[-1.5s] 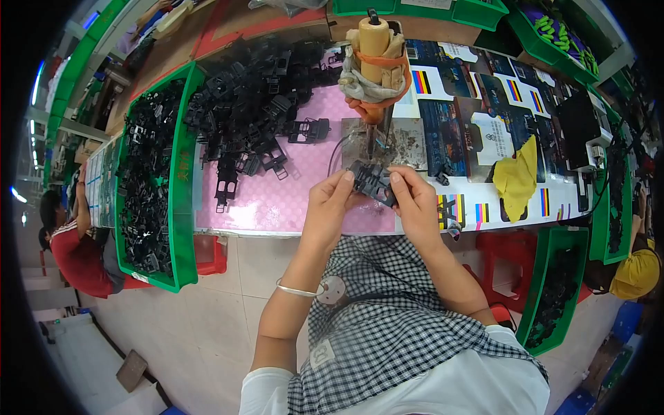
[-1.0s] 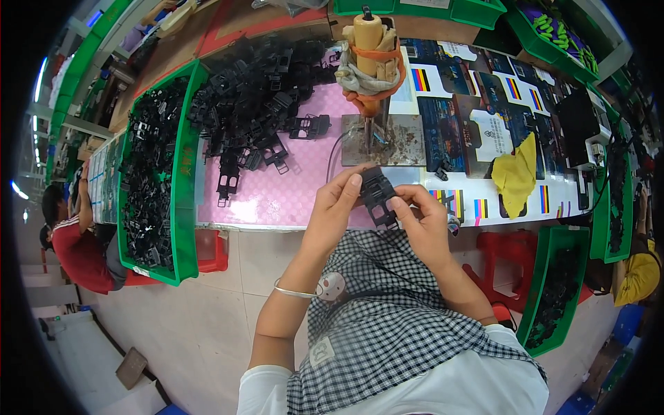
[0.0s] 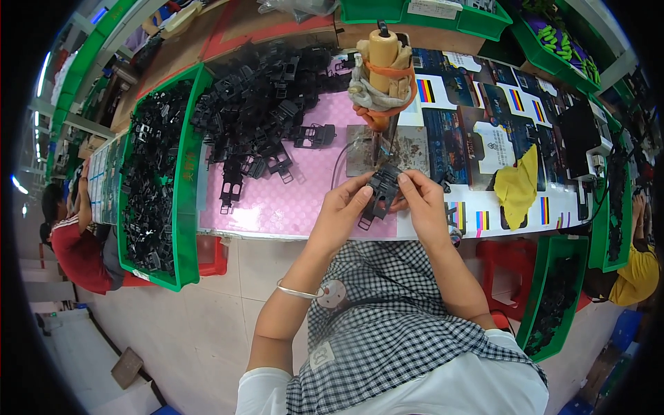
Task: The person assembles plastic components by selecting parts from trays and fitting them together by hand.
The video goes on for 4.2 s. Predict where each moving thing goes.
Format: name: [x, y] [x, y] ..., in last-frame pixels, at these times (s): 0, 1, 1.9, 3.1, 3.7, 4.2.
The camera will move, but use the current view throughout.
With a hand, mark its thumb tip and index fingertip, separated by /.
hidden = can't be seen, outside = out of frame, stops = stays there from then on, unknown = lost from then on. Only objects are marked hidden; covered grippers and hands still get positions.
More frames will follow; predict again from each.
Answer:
black plastic toy car frame: [381, 192] [379, 186] [379, 187] [321, 185] hidden hidden
left hand: [370, 189]/[376, 177] [367, 180]/[375, 172] [368, 180]/[376, 172] [311, 196]/[308, 177] [288, 166]/[286, 142] [372, 262]/[377, 264]

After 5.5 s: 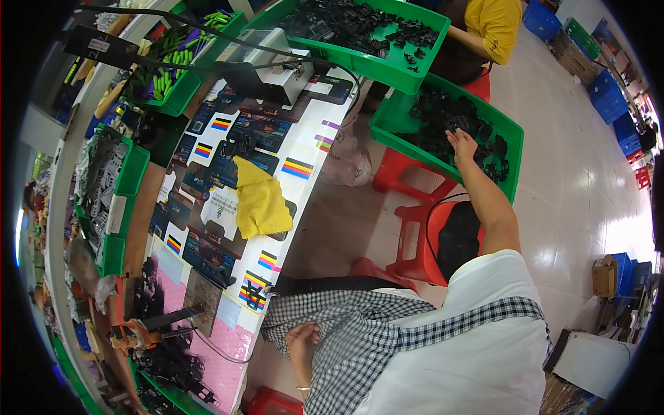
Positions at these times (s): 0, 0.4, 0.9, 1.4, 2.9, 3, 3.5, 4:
right hand: [456, 128]/[455, 129] [455, 127]/[457, 126] [454, 127]/[456, 126] [453, 130]/[455, 128] [330, 300]/[338, 304] [329, 314]/[338, 312] [325, 308]/[337, 305] [334, 302]/[337, 300]

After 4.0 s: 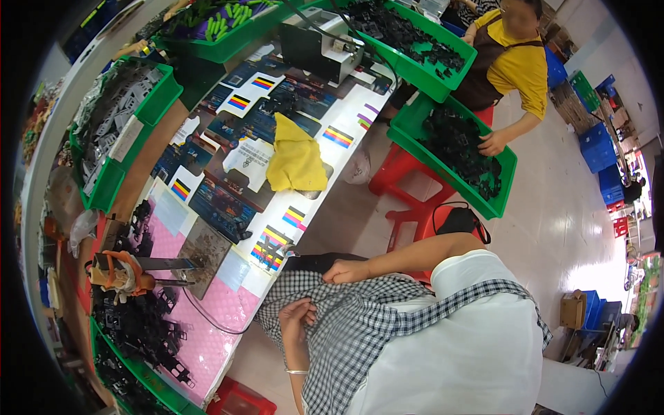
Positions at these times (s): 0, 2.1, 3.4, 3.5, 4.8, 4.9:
black plastic toy car frame: hidden hidden [414, 179] [405, 184] [372, 207] [373, 200]
left hand: [306, 305]/[308, 299] [300, 308]/[303, 302] [337, 265]/[333, 254] [343, 254]/[337, 241] [358, 216]/[358, 209] [364, 212]/[365, 204]
right hand: [335, 283]/[338, 281] [396, 215]/[395, 217] [434, 174]/[429, 173] [424, 181]/[419, 180] [380, 209]/[375, 200] [386, 204]/[381, 194]

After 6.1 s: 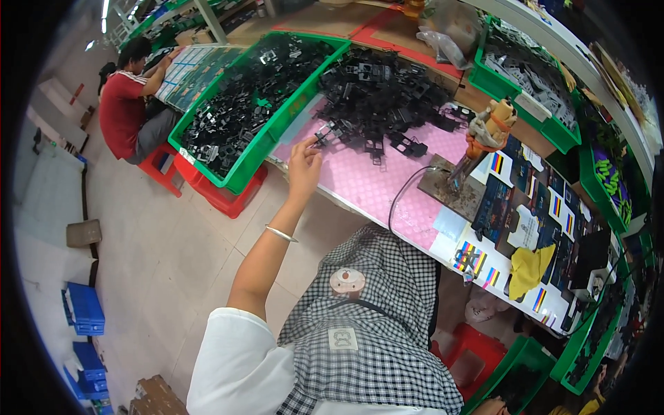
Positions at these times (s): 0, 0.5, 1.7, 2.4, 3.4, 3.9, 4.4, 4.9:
black plastic toy car frame: hidden hidden hidden [248, 70] [420, 240] [415, 244] stops
left hand: [318, 156]/[315, 139] [319, 160]/[316, 140] [263, 91]/[263, 78] [248, 73]/[249, 68] [392, 240]/[405, 224] [402, 236]/[409, 231] [401, 234]/[412, 230] [413, 234]/[419, 225]
right hand: [520, 364]/[516, 364] [499, 348]/[493, 351] [425, 298]/[423, 318] [418, 298]/[416, 316] [426, 254]/[419, 249] [419, 264]/[417, 253] [415, 267]/[415, 257] [421, 260]/[421, 255]

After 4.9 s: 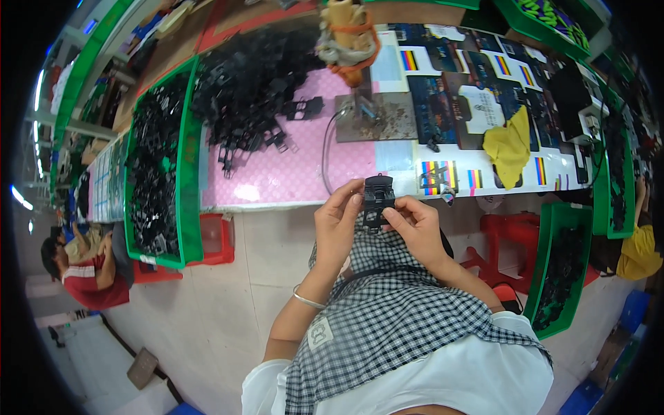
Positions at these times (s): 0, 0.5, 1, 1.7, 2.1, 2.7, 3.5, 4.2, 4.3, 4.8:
black plastic toy car frame: [378, 201] [618, 222] [617, 201] [613, 197] [616, 199] [508, 175] [403, 213] [402, 224] [401, 224] [389, 234]
left hand: [361, 196]/[363, 181] [414, 238]/[420, 234] [417, 237]/[423, 236] [417, 237]/[423, 236] [423, 237]/[428, 236] [464, 176]/[465, 159] [390, 197]/[396, 194] [390, 215]/[396, 208] [389, 216]/[394, 210] [377, 223]/[382, 219]
right hand: [389, 214]/[386, 207] [615, 228]/[608, 223] [623, 210]/[618, 207] [621, 200]/[616, 201] [623, 204]/[620, 205] [516, 190]/[506, 190] [424, 193]/[418, 192] [417, 205]/[411, 205] [415, 206]/[409, 206] [400, 222]/[395, 218]

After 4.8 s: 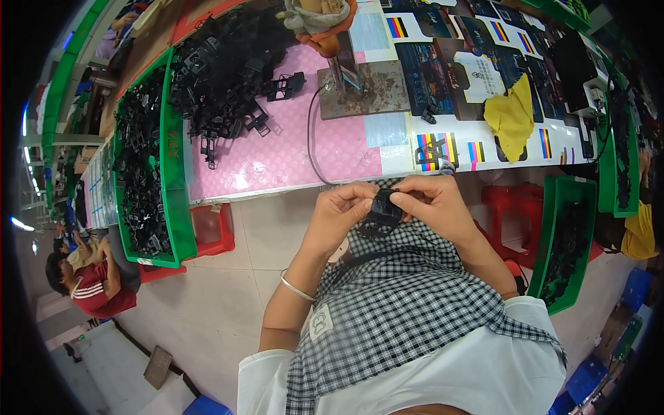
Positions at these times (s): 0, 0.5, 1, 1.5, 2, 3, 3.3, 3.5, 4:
black plastic toy car frame: [384, 213] [381, 221] [379, 219] [379, 221] [378, 236] [358, 150] [357, 139] [356, 137] [354, 135]
left hand: [370, 201]/[376, 197] [375, 212]/[379, 213] [374, 209]/[378, 207] [370, 211]/[374, 209] [369, 228]/[371, 224] [347, 141]/[359, 135] [346, 126]/[361, 125] stops
right hand: [395, 200]/[390, 196] [391, 206]/[387, 203] [389, 203]/[385, 201] [389, 199]/[385, 203] [385, 217]/[382, 220] [371, 126]/[364, 133] [372, 113]/[366, 122] [370, 111]/[365, 121] [368, 109]/[361, 117]

